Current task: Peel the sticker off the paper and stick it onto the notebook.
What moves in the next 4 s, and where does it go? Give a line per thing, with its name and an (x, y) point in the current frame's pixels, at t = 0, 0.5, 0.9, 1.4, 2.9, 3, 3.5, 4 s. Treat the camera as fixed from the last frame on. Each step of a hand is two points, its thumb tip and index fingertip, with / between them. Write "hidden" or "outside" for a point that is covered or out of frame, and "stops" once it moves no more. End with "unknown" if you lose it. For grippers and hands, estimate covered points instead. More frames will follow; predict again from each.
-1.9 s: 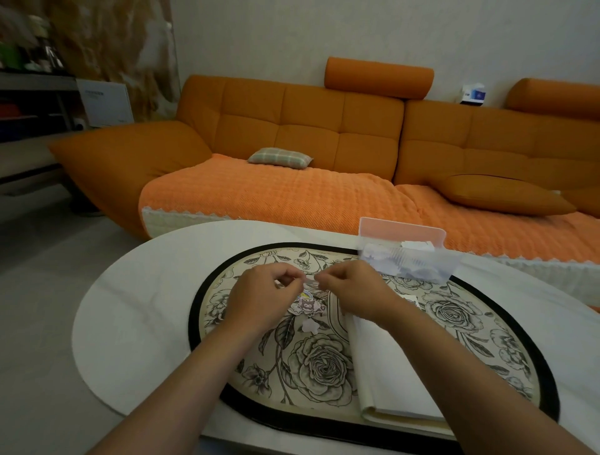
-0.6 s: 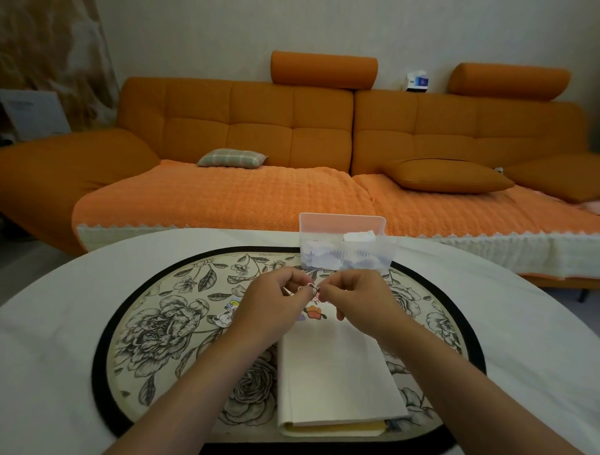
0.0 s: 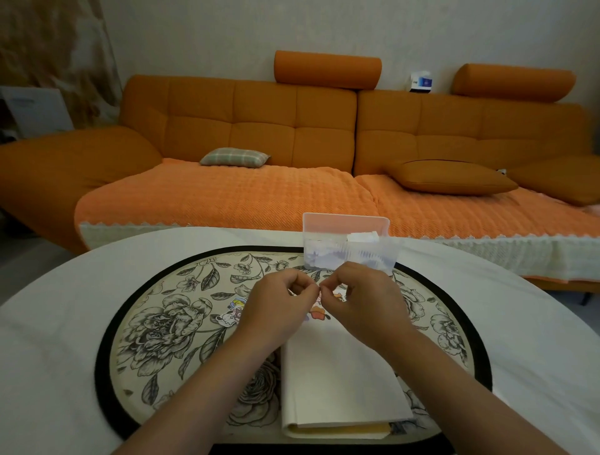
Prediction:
left hand: (315, 286)/(319, 291) (313, 279)/(316, 285) (310, 280)/(314, 288) (314, 287)/(317, 294) (310, 292)/(312, 300) (310, 293)/(311, 302) (314, 293)/(312, 302) (315, 279)/(315, 283)
right hand: (321, 288)/(322, 292) (321, 280)/(316, 285) (322, 278)/(315, 286) (323, 281)/(319, 294) (317, 290)/(312, 297) (317, 290)/(312, 296) (322, 294)/(312, 304) (325, 277)/(317, 283)

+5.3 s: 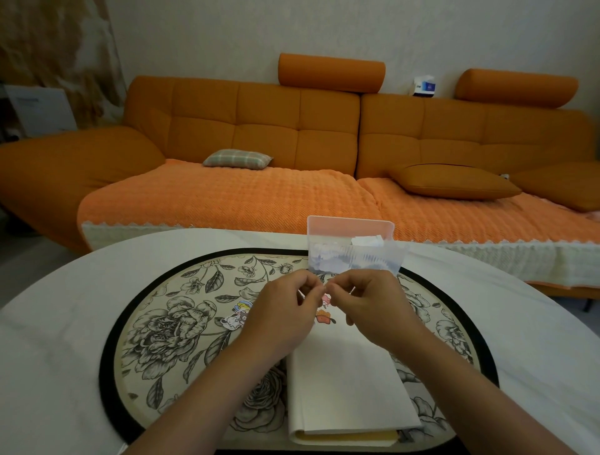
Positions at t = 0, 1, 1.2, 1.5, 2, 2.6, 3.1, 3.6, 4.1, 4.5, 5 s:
purple and yellow cartoon sticker: (325, 285) (317, 276) (310, 276) (287, 274) (284, 267) (309, 285) (331, 276) (338, 284) (345, 284) (346, 311) (339, 315)
white sticker backing paper: hidden hidden (314, 274) (325, 260) (325, 253) hidden hidden hidden hidden hidden hidden
left hand: (321, 284)/(323, 292) (310, 275)/(323, 285) (307, 279)/(311, 286) (282, 276)/(285, 283) (279, 267)/(283, 278) (301, 288)/(304, 306) (305, 252)/(317, 285) (333, 284)/(334, 294) (338, 278)/(344, 291) (324, 303)/(329, 284) (326, 304)/(329, 290)
right hand: (330, 283)/(323, 291) (325, 272)/(321, 279) (317, 273)/(313, 279) (334, 252)/(329, 255) (331, 232)/(329, 222) (313, 298)/(317, 289) (335, 273)/(337, 280) (347, 278)/(341, 288) (354, 279)/(354, 287) (348, 303)/(357, 318) (343, 306)/(352, 322)

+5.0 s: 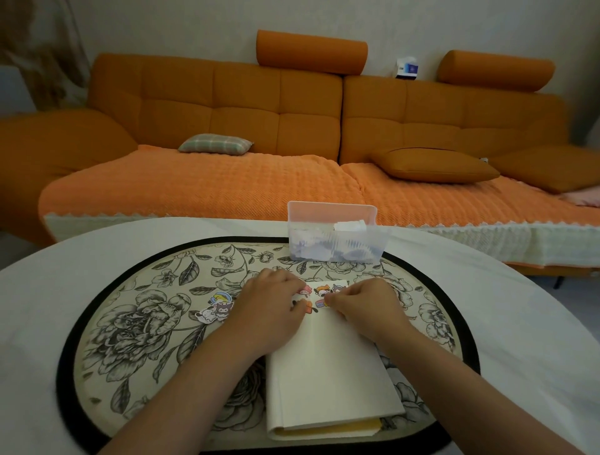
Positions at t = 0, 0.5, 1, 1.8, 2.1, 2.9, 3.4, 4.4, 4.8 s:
pink cartoon sticker: hidden hidden hidden hidden hidden hidden hidden (211, 309) (241, 295)
left hand: (307, 292)/(310, 277) (309, 299)/(325, 292) (314, 306)/(329, 293) (328, 322)/(331, 299) (330, 323)/(327, 295) (329, 339)/(320, 292) (230, 300)/(237, 277) (209, 298)/(212, 294) (233, 280)/(243, 278)
right hand: (324, 294)/(335, 310) (321, 297)/(336, 311) (331, 306)/(329, 293) (344, 319)/(334, 301) (346, 325)/(342, 313) (342, 331)/(328, 301) (259, 305)/(246, 286) (218, 300)/(219, 310) (244, 292)/(247, 300)

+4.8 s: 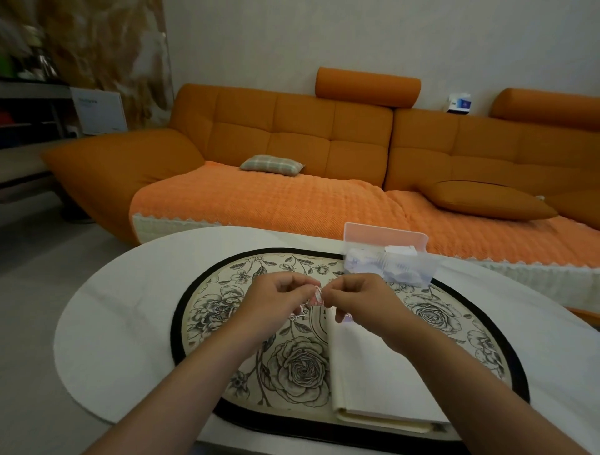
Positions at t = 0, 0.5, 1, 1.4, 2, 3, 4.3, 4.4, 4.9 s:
pink cartoon sticker: (317, 296) (358, 284) (385, 278) (387, 282) (388, 281) (374, 280) stops
left hand: (312, 282)/(320, 282) (358, 282)/(358, 286) (383, 275)/(385, 282) (387, 280)/(391, 288) (387, 283)/(391, 287) (374, 278)/(377, 284) (376, 279)/(370, 270) (378, 281)/(376, 279) (373, 280)/(377, 289)
right hand: (320, 293)/(320, 300) (367, 282)/(364, 286) (392, 279)/(392, 286) (391, 282)/(392, 285) (389, 282)/(394, 287) (384, 278)/(378, 285) (385, 277)/(377, 284) (386, 277)/(376, 282) (380, 281)/(375, 285)

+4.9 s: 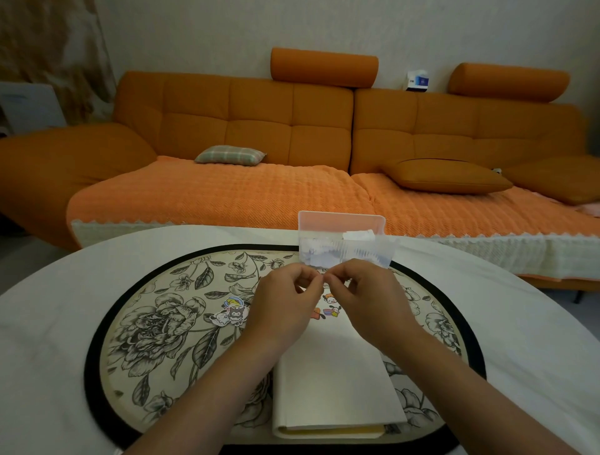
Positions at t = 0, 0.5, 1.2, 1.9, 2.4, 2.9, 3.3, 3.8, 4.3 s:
pink cartoon sticker: (322, 274) (322, 269) (303, 268) (277, 263) (285, 271) (310, 265) (321, 269) (335, 292) (364, 289)
white sticker backing paper: hidden hidden (309, 267) (316, 235) hidden hidden hidden hidden hidden
left hand: (319, 273)/(324, 282) (318, 272)/(323, 282) (301, 264)/(303, 272) (268, 261)/(272, 272) (273, 270)/(277, 286) (295, 244)/(317, 280) (316, 271)/(320, 282) (332, 290)/(324, 301) (325, 288)/(331, 282)
right hand: (328, 274)/(323, 278) (328, 270)/(323, 277) (316, 263)/(307, 271) (317, 222)/(317, 222) (283, 291)/(284, 275) (313, 267)/(315, 273) (335, 270)/(324, 280) (335, 287)/(340, 291) (361, 284)/(366, 294)

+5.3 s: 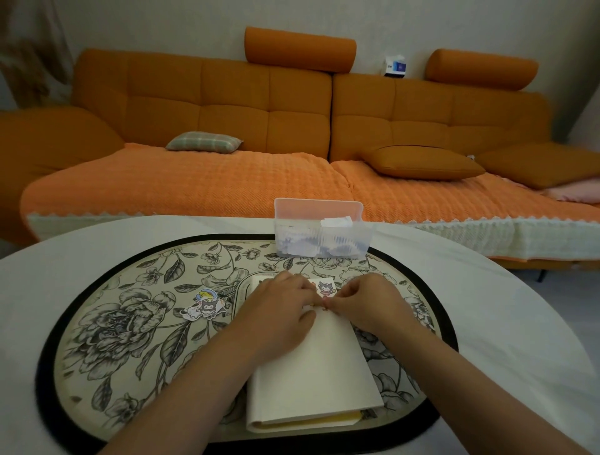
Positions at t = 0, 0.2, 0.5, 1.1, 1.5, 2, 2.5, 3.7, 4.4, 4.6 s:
blue and yellow cartoon sticker: (205, 295) (205, 295) (205, 295) (205, 295) (205, 295) (205, 295) hidden (199, 295) (196, 274) (207, 275)
left hand: (313, 304)/(329, 294) (313, 304)/(328, 295) (318, 304)/(330, 288) (321, 321)/(329, 302) (325, 324)/(331, 298) (331, 326)/(334, 306) (272, 293)/(278, 275) (196, 317)/(201, 296) (186, 275)/(187, 273) (194, 270)/(194, 269)
right hand: (321, 297)/(337, 307) (325, 294)/(339, 280) (334, 310)/(322, 299) (342, 320)/(324, 291) (342, 319)/(326, 290) (341, 317)/(330, 302) (290, 295)/(283, 274) (198, 291)/(199, 278) (185, 281)/(192, 272) (210, 272)/(209, 278)

